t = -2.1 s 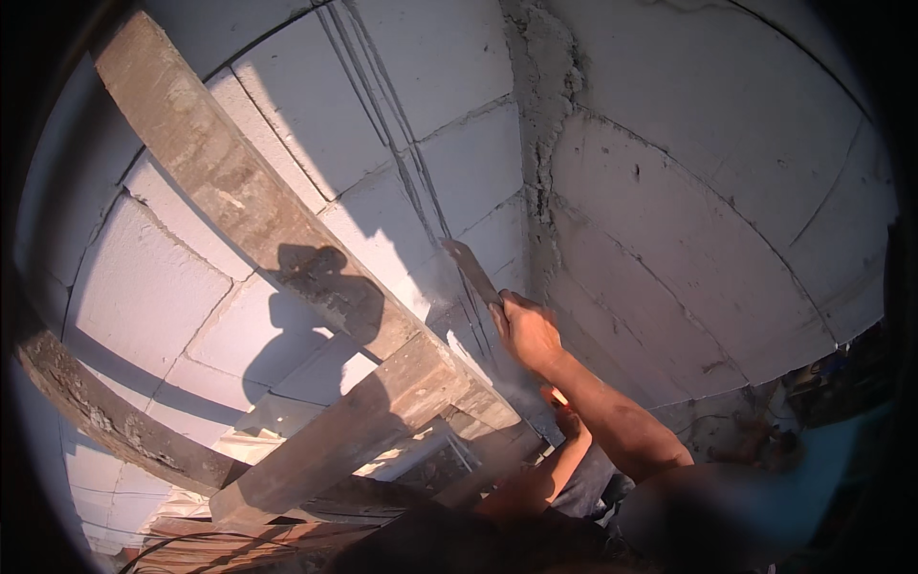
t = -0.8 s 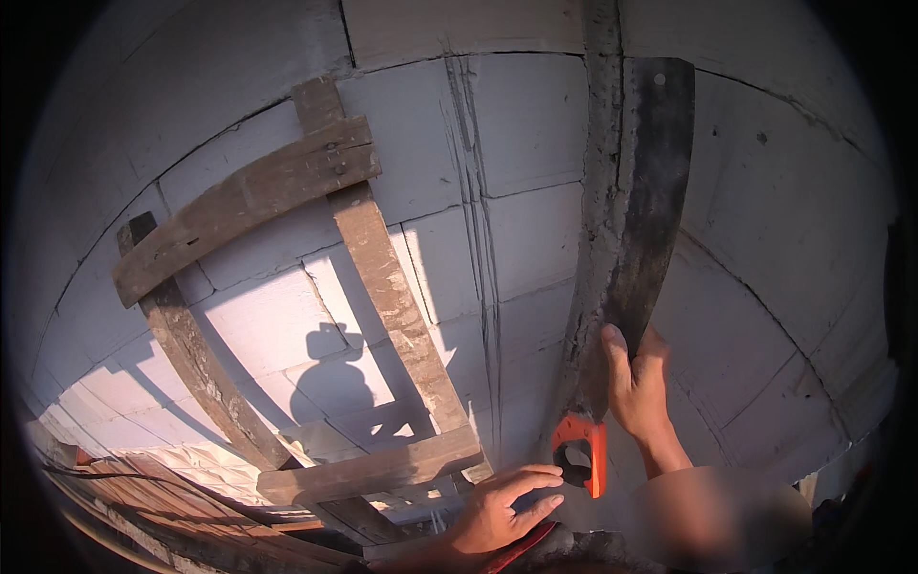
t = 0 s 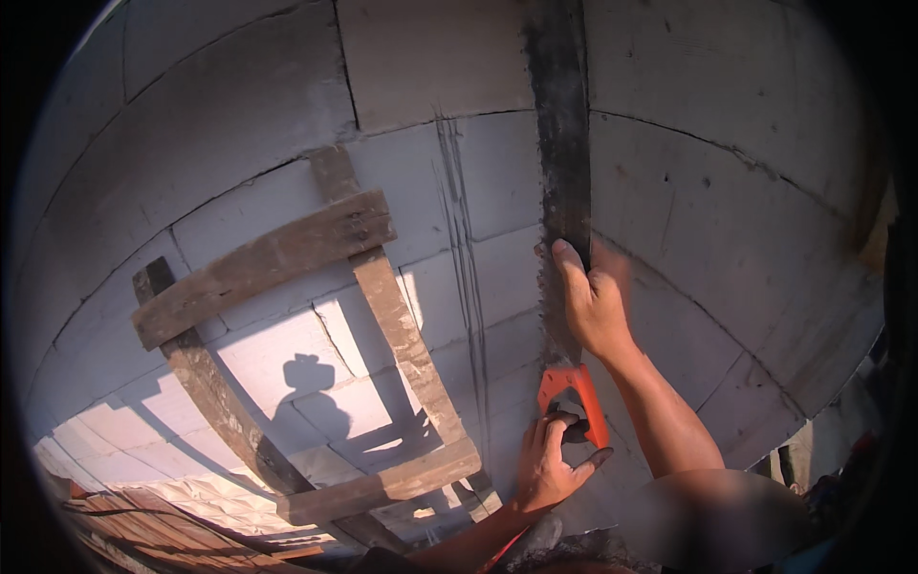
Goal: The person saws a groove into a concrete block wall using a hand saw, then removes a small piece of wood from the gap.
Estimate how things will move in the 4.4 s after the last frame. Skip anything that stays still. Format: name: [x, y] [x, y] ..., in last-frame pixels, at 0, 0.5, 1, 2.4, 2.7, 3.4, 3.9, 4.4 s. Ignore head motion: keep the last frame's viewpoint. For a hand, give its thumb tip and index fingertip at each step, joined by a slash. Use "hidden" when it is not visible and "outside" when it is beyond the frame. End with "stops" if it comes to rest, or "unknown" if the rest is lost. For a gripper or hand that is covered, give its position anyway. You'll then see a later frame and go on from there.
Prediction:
hand saw with orange handle: [565, 237] [519, 175] [506, 166] [508, 200] [512, 313] [509, 171] [497, 167] [535, 359]
left hand: [605, 447]/[575, 416] [603, 360]/[579, 361] [584, 343]/[572, 341] [577, 355]/[567, 358] [568, 439]/[558, 437] [579, 333]/[571, 342] [568, 320]/[561, 329] [581, 457]/[572, 451]
right hand: [562, 244]/[554, 254] [514, 160]/[515, 178] [499, 152]/[502, 170] [481, 51]/[496, 40] [488, 209]/[501, 207] [472, 13]/[492, 12] [470, 7]/outside [512, 243]/[526, 244]

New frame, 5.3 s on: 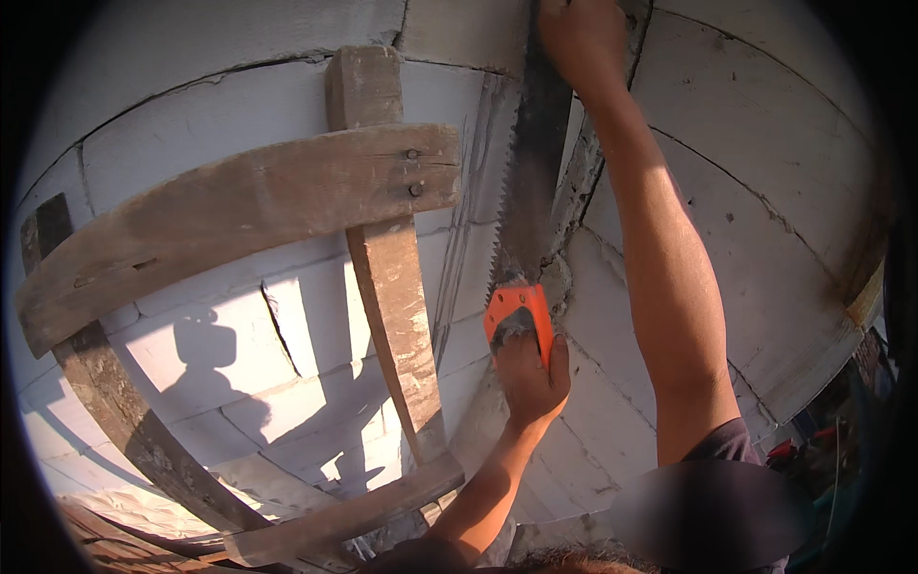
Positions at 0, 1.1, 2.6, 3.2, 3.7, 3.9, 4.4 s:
hand saw with orange handle: [532, 179] [501, 255] [565, 140] [488, 395] [539, 149] [477, 306] [563, 197]
left hand: [560, 344]/[549, 356] [534, 406]/[524, 416] [580, 342]/[566, 365] [515, 483]/[507, 491] [560, 338]/[549, 366] [513, 447]/[503, 460] [574, 379]/[557, 401]
right hand: outside/[563, 3] [508, 102]/[524, 111] outside [492, 296]/[502, 298] outside [482, 176]/[496, 177] [580, 12]/[586, 20]

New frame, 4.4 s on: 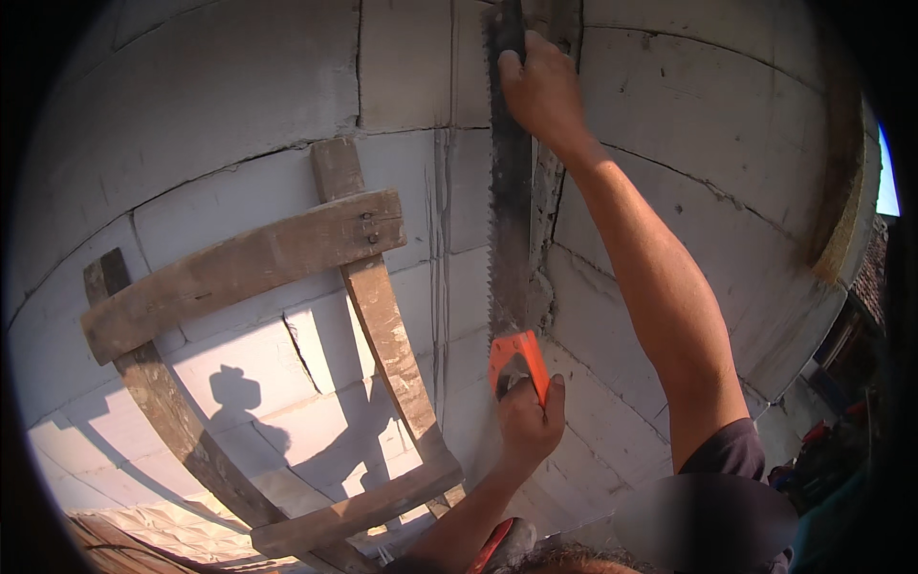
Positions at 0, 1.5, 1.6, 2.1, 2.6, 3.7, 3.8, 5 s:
hand saw with orange handle: [511, 222] [475, 181] [468, 213] [489, 329] [469, 242] [462, 353] [479, 413] [488, 339]
left hand: [556, 382]/[545, 404] [542, 336]/[535, 365] [532, 368]/[527, 393] [539, 460]/[531, 471] [522, 393]/[520, 414] [515, 455]/[511, 468] [529, 504]/[523, 514] [530, 459]/[525, 473]
right hand: [500, 57]/[510, 61] [461, 15]/[473, 15] [459, 58]/[470, 60] [482, 207]/[491, 213] [457, 91]/[468, 93] [441, 241]/[456, 239] [464, 328]/[474, 322] [484, 222]/[494, 227]

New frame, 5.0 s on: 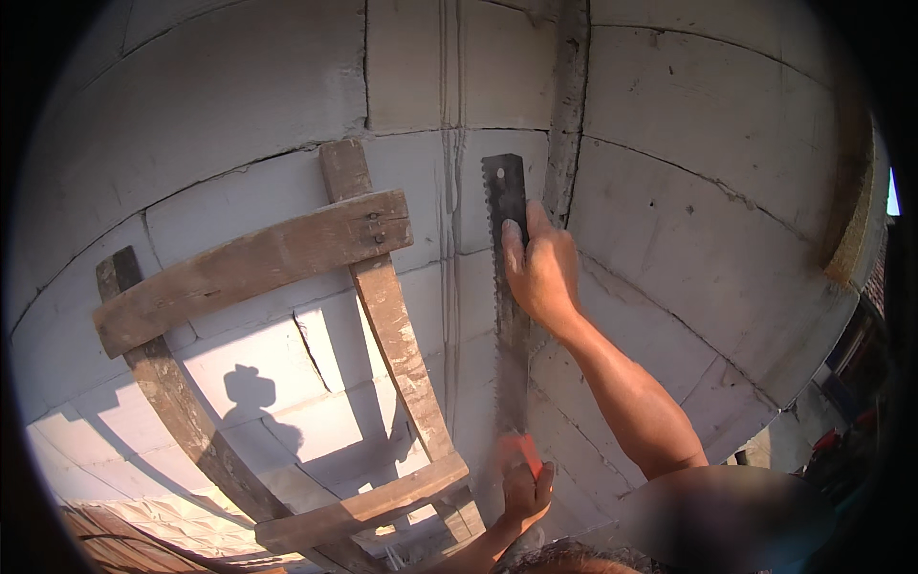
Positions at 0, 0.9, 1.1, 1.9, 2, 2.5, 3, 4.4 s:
hand saw with orange handle: [512, 342] [504, 425] [515, 220] [505, 413] [511, 328] [485, 315] [517, 298] [524, 434]
left hand: [548, 465]/[542, 478] [534, 514]/[527, 518] [558, 385]/[552, 406] [542, 509]/[538, 520] [551, 460]/[544, 474] [540, 452]/[534, 467] [550, 440]/[546, 457] [559, 535]/[559, 532]
right hand: [511, 224]/[521, 229] [501, 329]/[511, 333] [513, 45]/[526, 52] [499, 319]/[510, 323] [507, 199]/[519, 205] [462, 203]/[477, 204] [510, 159]/[522, 163] [536, 498]/[548, 495]

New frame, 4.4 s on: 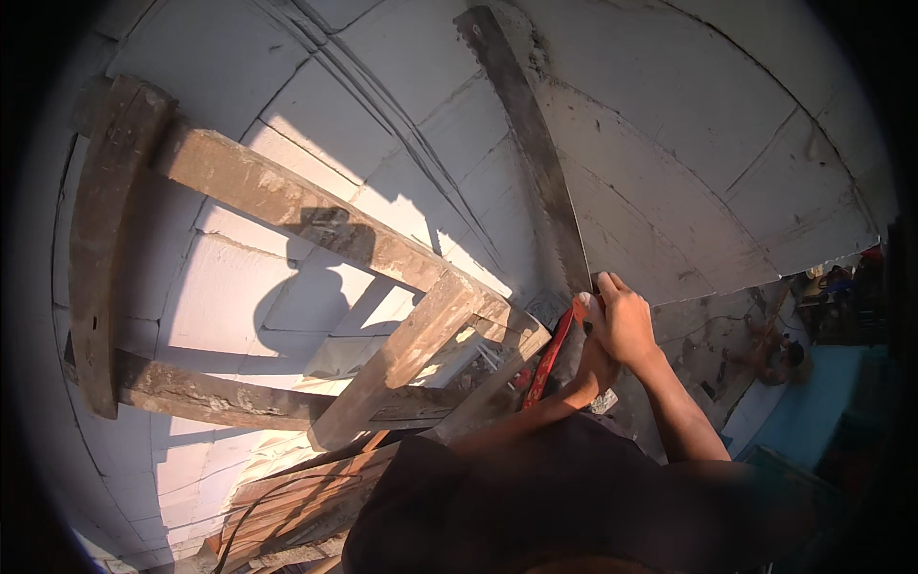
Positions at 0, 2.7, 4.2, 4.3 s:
hand saw with orange handle: [555, 208] [598, 170] [50, 283] [54, 274]
left hand: [623, 336]/[624, 328] [66, 223]/[94, 237] [87, 331]/[123, 264] [91, 327]/[127, 269]
right hand: [586, 296]/[600, 289] [622, 296]/[635, 303] [129, 392]/[131, 344] [133, 392]/[140, 348]

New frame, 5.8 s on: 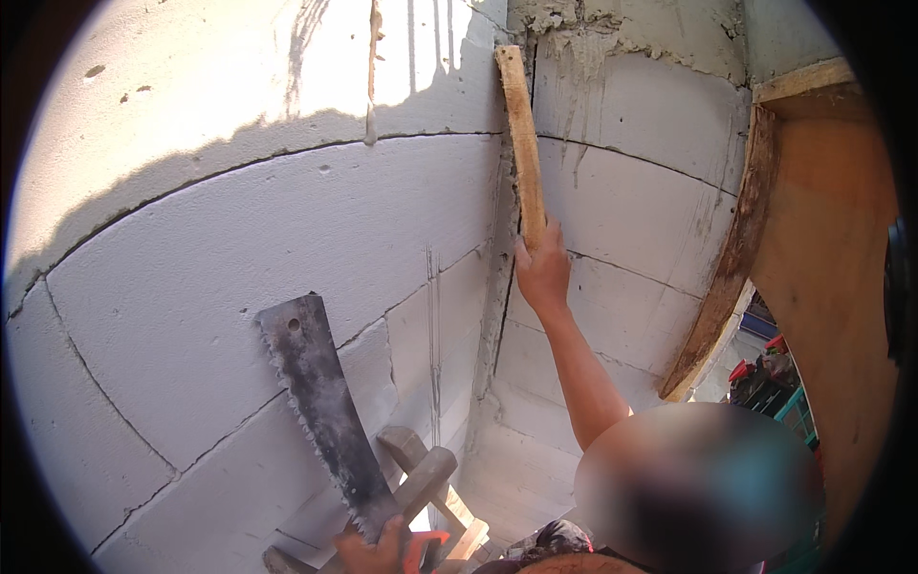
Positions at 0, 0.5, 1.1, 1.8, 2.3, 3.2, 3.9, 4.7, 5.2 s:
hand saw with orange handle: [343, 448] [363, 447] [388, 438] [390, 439] [393, 390] [398, 433] [398, 425] [398, 415] [395, 424]
short piece of light wood: [524, 151] [557, 217] [579, 334] [354, 487] outside outside stops
left hand: [396, 519]/[391, 523] [401, 516]/[384, 521] [413, 509]/[392, 513] [423, 482]/[412, 487] [416, 485]/[407, 493] [420, 479]/[407, 495] [416, 484]/[405, 488] [418, 481]/[400, 483] [415, 488]/[394, 487]
right hand: [519, 241]/[542, 217] [573, 285]/[563, 269] [555, 442]/[560, 408] [493, 522]/[445, 504] outside [476, 481]/[464, 461] [442, 516]/[434, 506] [430, 508]/[421, 506] [425, 510]/[423, 516]

